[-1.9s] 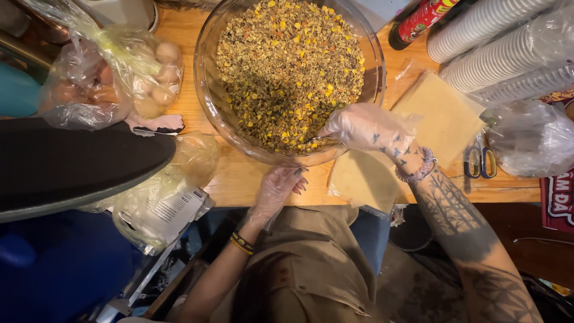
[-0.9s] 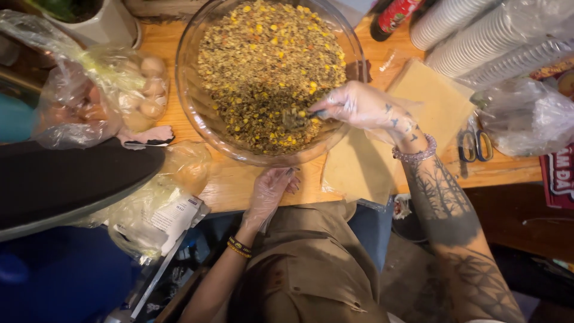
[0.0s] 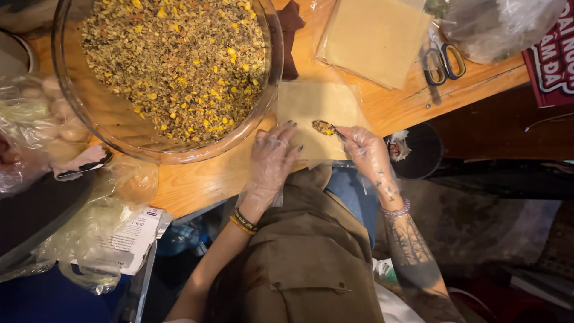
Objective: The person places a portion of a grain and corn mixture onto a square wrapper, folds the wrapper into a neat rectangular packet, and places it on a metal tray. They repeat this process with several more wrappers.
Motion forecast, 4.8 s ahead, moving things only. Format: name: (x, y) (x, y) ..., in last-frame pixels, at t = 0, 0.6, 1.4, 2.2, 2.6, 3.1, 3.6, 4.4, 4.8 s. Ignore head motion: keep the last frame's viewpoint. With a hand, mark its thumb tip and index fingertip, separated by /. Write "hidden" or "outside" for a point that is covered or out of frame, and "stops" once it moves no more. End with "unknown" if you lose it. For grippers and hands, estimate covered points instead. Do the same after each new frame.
black spoon: (334, 131) (329, 133) (340, 127) (249, 84) (242, 109) (246, 90) (338, 126) (352, 134) (241, 81)
portion of grain and corn filling: (323, 127) (316, 139) (318, 133) (318, 133) (318, 133) (318, 133) (322, 129) hidden hidden
left hand: (303, 143)/(298, 126) (304, 145)/(297, 127) (302, 141)/(298, 125) (293, 143)/(289, 130) (294, 143)/(290, 131) (295, 141)/(294, 128) (309, 137)/(308, 130) (320, 132)/(317, 129) (313, 133)/(301, 134)
right hand: (344, 144)/(336, 130) (342, 144)/(334, 131) (349, 140)/(344, 128) (260, 84)/(262, 89) (233, 91)/(239, 96) (252, 86)/(240, 85) (351, 136)/(346, 129) (360, 147)/(356, 136) (253, 83)/(239, 77)

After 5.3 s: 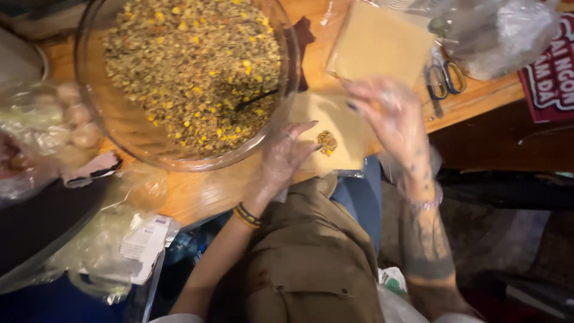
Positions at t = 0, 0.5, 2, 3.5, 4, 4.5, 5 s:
portion of grain and corn filling: (326, 142) (332, 140) (337, 133) (344, 132) (348, 132) (349, 131) (359, 133)
left hand: (319, 144)/(314, 123) (330, 145)/(329, 126) (333, 142)/(331, 128) (328, 137)/(332, 126) (337, 140)/(337, 127) (321, 133)/(322, 128) (284, 131)/(286, 133)
right hand: (342, 108)/(340, 92) (331, 150)/(335, 133) (332, 142)/(337, 127) (332, 142)/(335, 131) (337, 142)/(342, 128) (349, 138)/(350, 135) (368, 135)/(374, 128)

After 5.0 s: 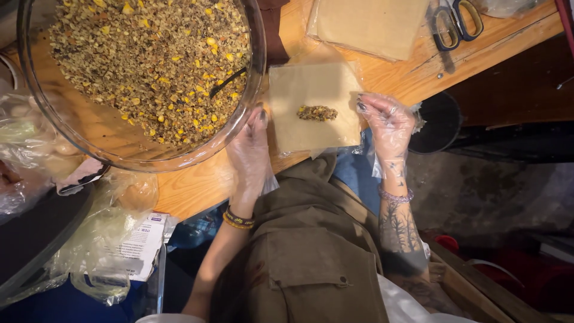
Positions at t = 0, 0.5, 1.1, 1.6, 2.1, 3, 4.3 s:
left hand: (260, 114)/(264, 116) (281, 103)/(278, 108) (322, 104)/(319, 103) (303, 117)/(306, 100) (310, 114)/(315, 98) (310, 131)/(321, 80) (319, 120)/(320, 117)
right hand: (357, 106)/(363, 98) (335, 106)/(338, 100) (329, 98)/(327, 98) (337, 97)/(333, 97) (338, 100)/(338, 100) (341, 104)/(341, 103) (375, 103)/(383, 100)

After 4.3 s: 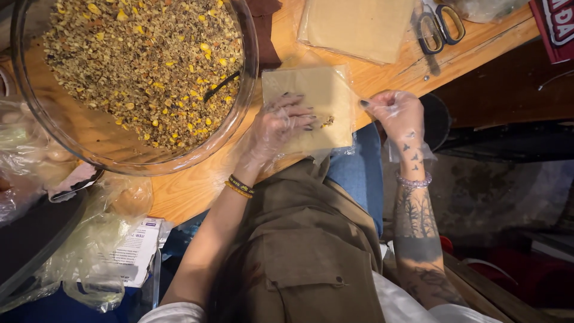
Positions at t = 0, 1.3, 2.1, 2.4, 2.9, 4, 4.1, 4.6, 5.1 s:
left hand: (311, 122)/(312, 119) (309, 127)/(313, 109) (312, 125)/(309, 113) (314, 121)/(313, 110) (315, 127)/(308, 113) (317, 139)/(318, 119) (312, 136)/(308, 126) (311, 136)/(317, 114) (313, 123)/(310, 124)
right hand: (365, 106)/(372, 102) (331, 97)/(330, 94) (330, 102)/(331, 92) (331, 98)/(326, 86) (333, 103)/(332, 76) (333, 130)/(329, 123) (331, 136)/(329, 117) (323, 127)/(318, 118) (321, 122)/(322, 119)

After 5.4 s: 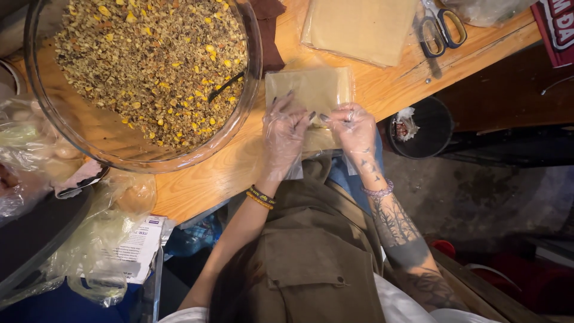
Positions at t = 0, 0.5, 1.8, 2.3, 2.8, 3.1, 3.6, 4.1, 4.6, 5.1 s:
square pastry wrapper: (312, 101) (313, 99) (329, 101) (316, 102) (316, 95) (315, 93) (314, 99) stops
left hand: (315, 115)/(310, 124) (304, 111)/(301, 113) (325, 127)/(330, 127) (316, 116)/(314, 115) (317, 105)/(308, 106) (316, 103)/(313, 104) (313, 124)/(314, 113) (311, 118)/(311, 112) (309, 106)/(303, 107) (305, 99)/(300, 107)
right hand: (329, 123)/(329, 118) (329, 118)/(330, 118) (327, 129)/(321, 119) (328, 120)/(331, 119) (326, 111)/(331, 105) (319, 120)/(324, 105) (320, 121)/(323, 108) (321, 121)/(322, 112) (325, 112)/(327, 107) (319, 113)/(322, 104)

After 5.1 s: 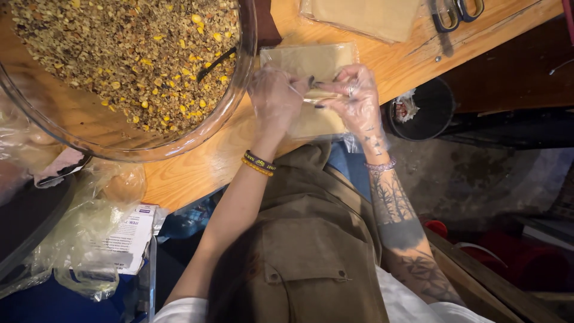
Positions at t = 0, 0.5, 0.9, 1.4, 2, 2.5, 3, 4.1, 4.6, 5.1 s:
square pastry wrapper: (314, 79) (311, 81) (310, 84) (306, 84) (306, 87) (309, 88) (310, 83) (308, 73) (313, 62) (335, 95)
left hand: (303, 78)/(298, 88) (311, 96)/(307, 93) (303, 110)/(302, 96) (301, 105)/(303, 100) (301, 107)/(300, 100) (297, 97)/(299, 89) (301, 97)/(304, 89) (302, 68)/(292, 74) (308, 66)/(288, 71) (326, 100)/(332, 86)
right hand: (318, 95)/(323, 85) (317, 94)/(340, 81) (310, 104)/(317, 94) (300, 94)/(303, 92) (309, 76)/(298, 59) (310, 110)/(314, 100) (324, 91)/(322, 86) (314, 82)/(316, 73) (319, 67)/(318, 65) (330, 106)/(336, 82)

